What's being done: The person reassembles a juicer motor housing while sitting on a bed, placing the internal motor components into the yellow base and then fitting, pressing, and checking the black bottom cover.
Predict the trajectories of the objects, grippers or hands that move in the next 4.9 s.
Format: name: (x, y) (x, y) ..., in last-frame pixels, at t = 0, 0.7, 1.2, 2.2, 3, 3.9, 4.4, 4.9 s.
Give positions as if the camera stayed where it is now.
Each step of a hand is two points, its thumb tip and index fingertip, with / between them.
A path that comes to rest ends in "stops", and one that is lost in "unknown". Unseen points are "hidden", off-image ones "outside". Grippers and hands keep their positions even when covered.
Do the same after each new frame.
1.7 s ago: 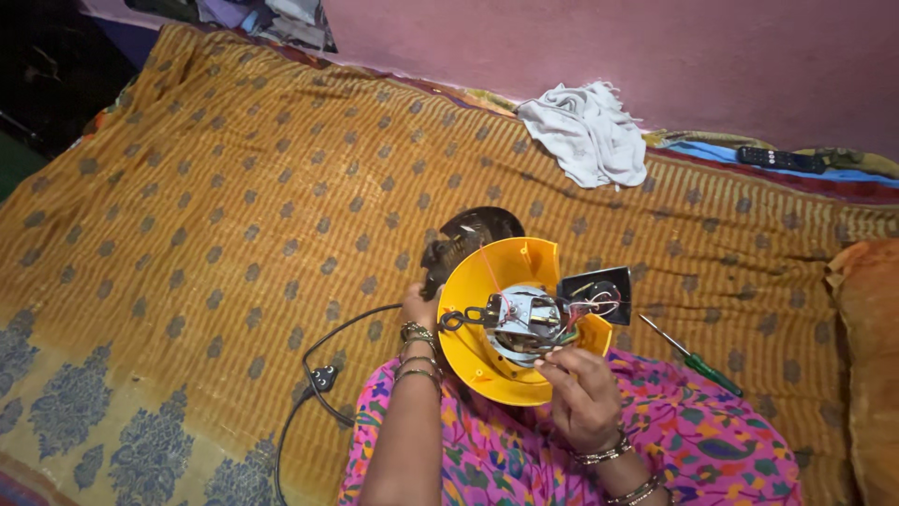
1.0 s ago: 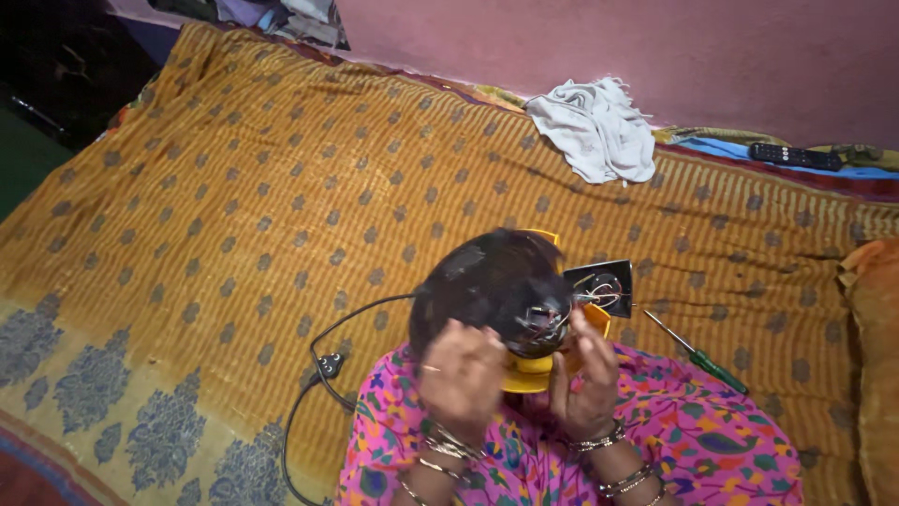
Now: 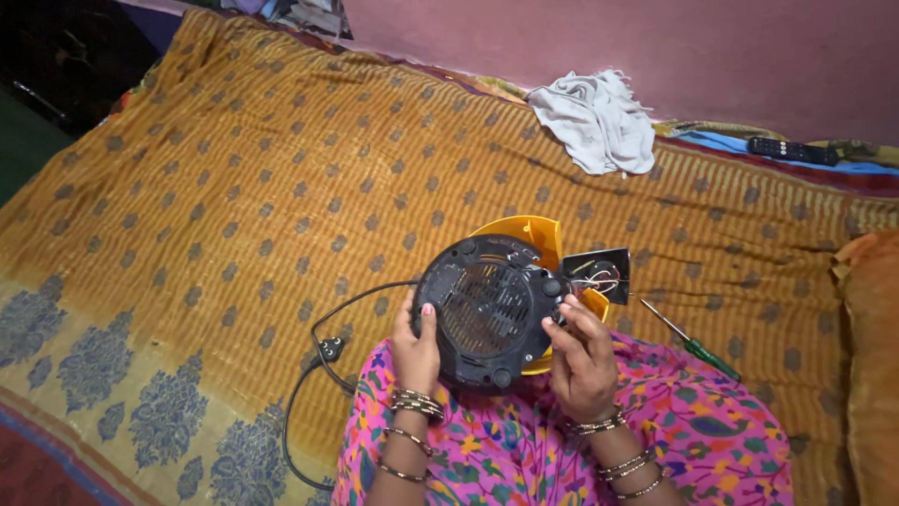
round black vented bottom cover: (487, 312) (495, 282) (509, 287) (510, 294) (510, 295) (558, 276) (598, 236) (565, 264)
yellow juicer motor housing: (523, 297) (514, 294) (515, 296) (518, 298) (518, 297) (559, 289) (583, 271) (561, 281)
black wired switch panel: (598, 275) (598, 275) (598, 275) (598, 275) (598, 275) (642, 262) hidden hidden
left hand: (430, 306)/(415, 290) (441, 307)/(418, 290) (467, 324)/(432, 299) (441, 307)/(431, 298) (440, 300)/(428, 284) (476, 309)/(465, 273) (572, 321)/(510, 247) (506, 304)/(481, 262)
right hand: (554, 334)/(545, 321) (520, 367)/(556, 306) (542, 352)/(564, 303) (511, 383)/(523, 330) (509, 382)/(528, 326) (564, 359)/(585, 306) (632, 308)/(649, 261) (586, 348)/(608, 292)

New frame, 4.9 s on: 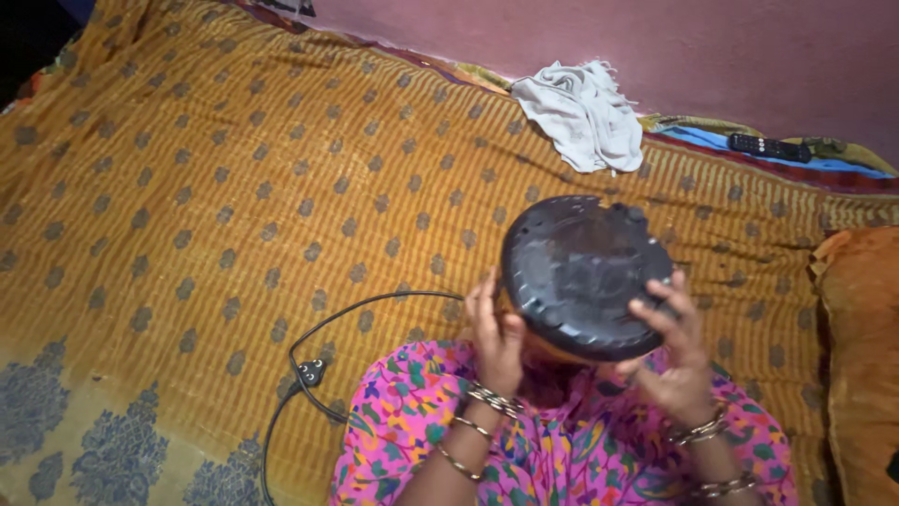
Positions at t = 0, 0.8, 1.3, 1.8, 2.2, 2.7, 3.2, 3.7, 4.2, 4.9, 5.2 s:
round black vented bottom cover: (586, 275) (583, 326) (583, 334) (583, 339) (584, 343) (578, 344) (559, 328) (554, 327) (555, 324) (543, 328) (536, 331)
yellow juicer motor housing: (582, 294) (586, 330) (586, 336) (585, 338) (584, 337) (584, 342) (569, 329) (566, 330) (566, 326) (560, 330) (554, 332)
black wired switch panel: hidden (667, 288) (664, 285) (667, 285) (672, 286) (668, 290) (667, 293) (683, 311) (688, 310) (632, 308) (646, 314)
left hand: (524, 322)/(488, 271) (499, 318)/(495, 301) (500, 322)/(493, 312) (507, 318)/(496, 306) (512, 320)/(500, 303) (507, 314)/(498, 282) (484, 301)/(475, 271) (482, 305)/(483, 272) (572, 342)/(540, 278) (567, 351)/(526, 283) (561, 355)/(521, 286)
right hand: (611, 367)/(634, 307) (581, 426)/(615, 381) (579, 431)/(613, 391) (579, 437)/(612, 400) (577, 443)/(611, 410) (574, 442)/(606, 406) (568, 420)/(590, 380) (557, 427)/(580, 380) (559, 428)/(573, 382) (667, 315)/(669, 279) (658, 353)/(661, 283)

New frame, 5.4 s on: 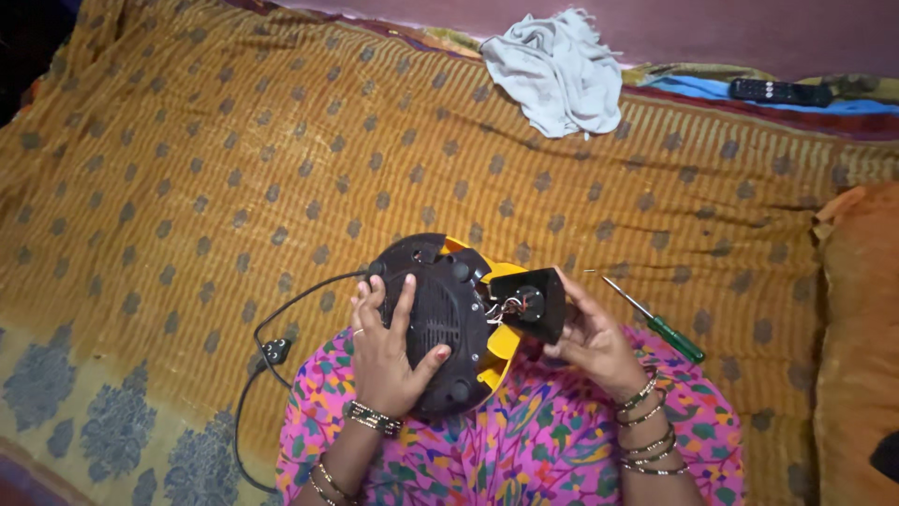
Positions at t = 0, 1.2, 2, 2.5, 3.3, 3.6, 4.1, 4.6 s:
black wired switch panel: (530, 302) (525, 292) (553, 307) (562, 322) (554, 315) (548, 316) stops
left hand: (452, 347)/(406, 277) (456, 342)/(409, 274) (457, 328)/(412, 266) (453, 426)/(420, 298) (465, 437)/(408, 320) (468, 425)/(408, 318) (476, 424)/(409, 317) (407, 285)/(376, 246)
right hand: (550, 347)/(555, 272) (522, 332)/(527, 254) (549, 337)/(564, 268) (556, 350)/(573, 283) (527, 353)/(571, 277) (519, 376)/(555, 273) (521, 368)/(551, 268) (517, 365)/(554, 270)

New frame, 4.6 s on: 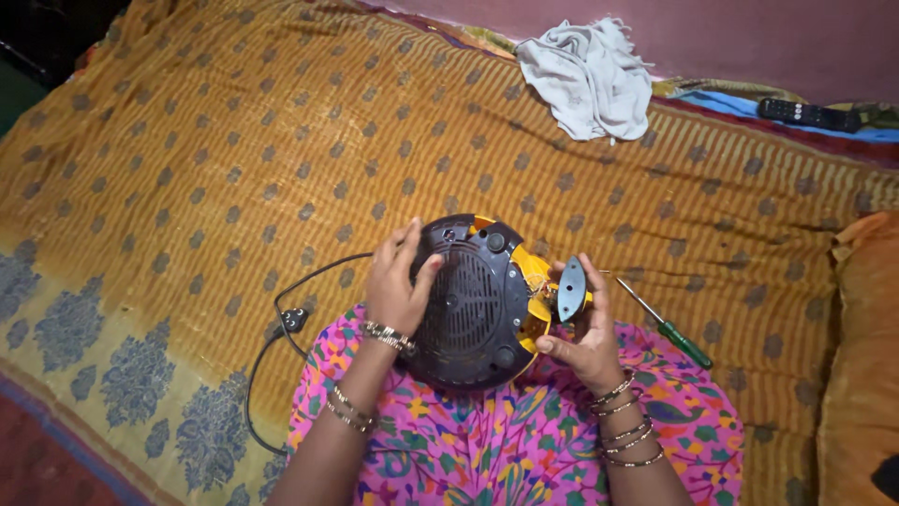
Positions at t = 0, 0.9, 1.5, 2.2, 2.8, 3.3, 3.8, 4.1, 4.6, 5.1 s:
left hand: (439, 259)/(413, 220) (448, 244)/(431, 216) (455, 262)/(417, 215) (424, 366)/(409, 337) (453, 388)/(432, 334) (457, 388)/(431, 335) (475, 398)/(445, 337) (476, 401)/(450, 339) (470, 396)/(438, 331) (461, 393)/(449, 338)

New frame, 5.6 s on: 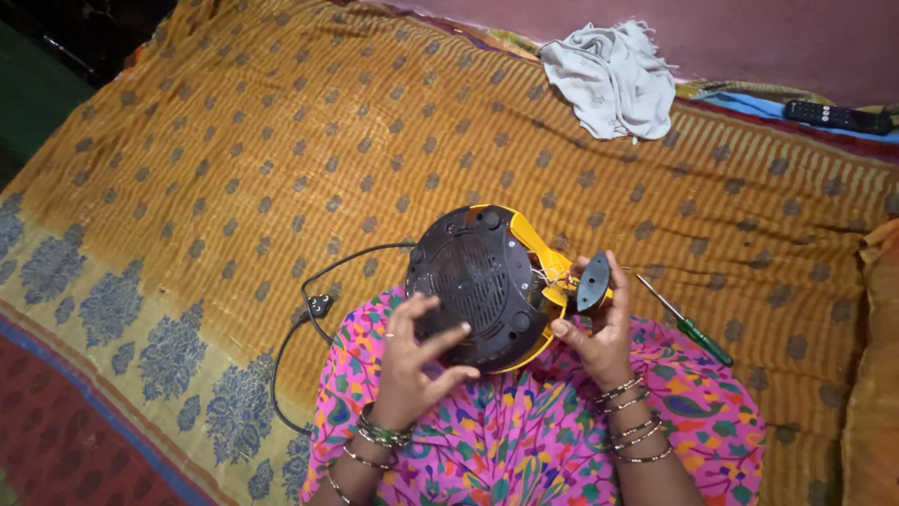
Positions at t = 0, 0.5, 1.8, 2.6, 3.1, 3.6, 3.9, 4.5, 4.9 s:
left hand: (474, 370)/(458, 318) (448, 281)/(403, 252) (434, 276)/(412, 266) (429, 287)/(409, 269) (432, 284)/(427, 275) (437, 289)/(424, 276) (438, 289)/(419, 261) (526, 268)/(520, 217) (526, 262)/(513, 216)
right hand: (554, 323)/(607, 254) (557, 323)/(611, 254) (554, 337)/(607, 254) (552, 347)/(600, 256) (549, 329)/(592, 259) (554, 327)/(593, 259) (546, 337)/(590, 259) (546, 335)/(590, 258) (543, 351)/(590, 258)

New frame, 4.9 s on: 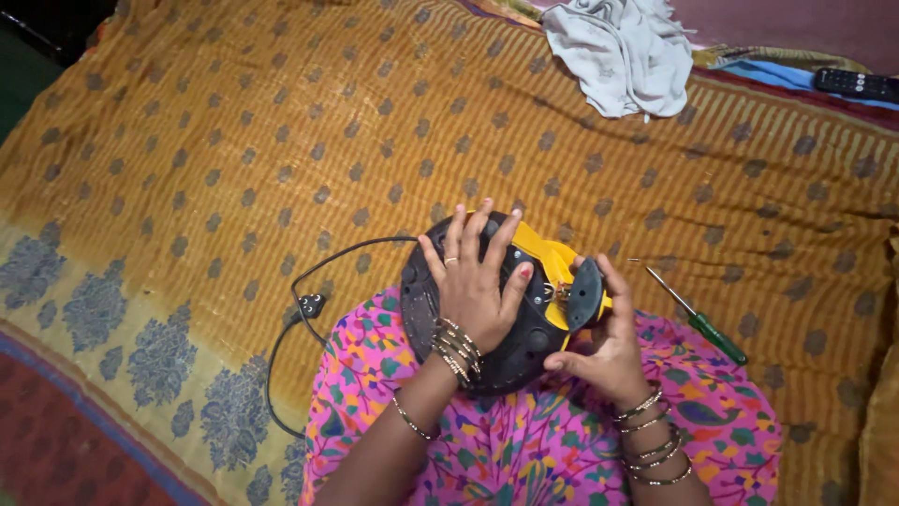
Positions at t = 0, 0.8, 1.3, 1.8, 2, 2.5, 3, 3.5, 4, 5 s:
round black vented bottom cover: (478, 301) (483, 300) (487, 306) (486, 298) (515, 288) (629, 264) (626, 264) (513, 282) stops
yellow juicer motor housing: (496, 301) (497, 299) (500, 301) (498, 298) (524, 292) (605, 283) (609, 278) (527, 285) (532, 288) (522, 288)
black wired switch panel: (584, 297) (603, 312) (600, 309) (606, 312) (649, 304) (760, 294) (749, 291) (642, 282) (650, 285) hidden
left hand: (529, 266)/(514, 214) (521, 245)/(480, 200) (456, 275)/(436, 243) (436, 280)/(416, 259) (455, 271)/(443, 264) (549, 245)/(543, 230) (533, 241)/(532, 220) (411, 267)/(429, 256) (443, 282)/(429, 263) (435, 281)/(429, 258)
right hand: (549, 364)/(601, 258) (544, 362)/(629, 273) (540, 348)/(625, 271) (545, 346)/(636, 278) (584, 332)/(674, 273) (726, 310)/(769, 271) (726, 305)/(745, 274) (603, 340)/(674, 256) (662, 290)/(677, 256) (571, 326)/(586, 293)

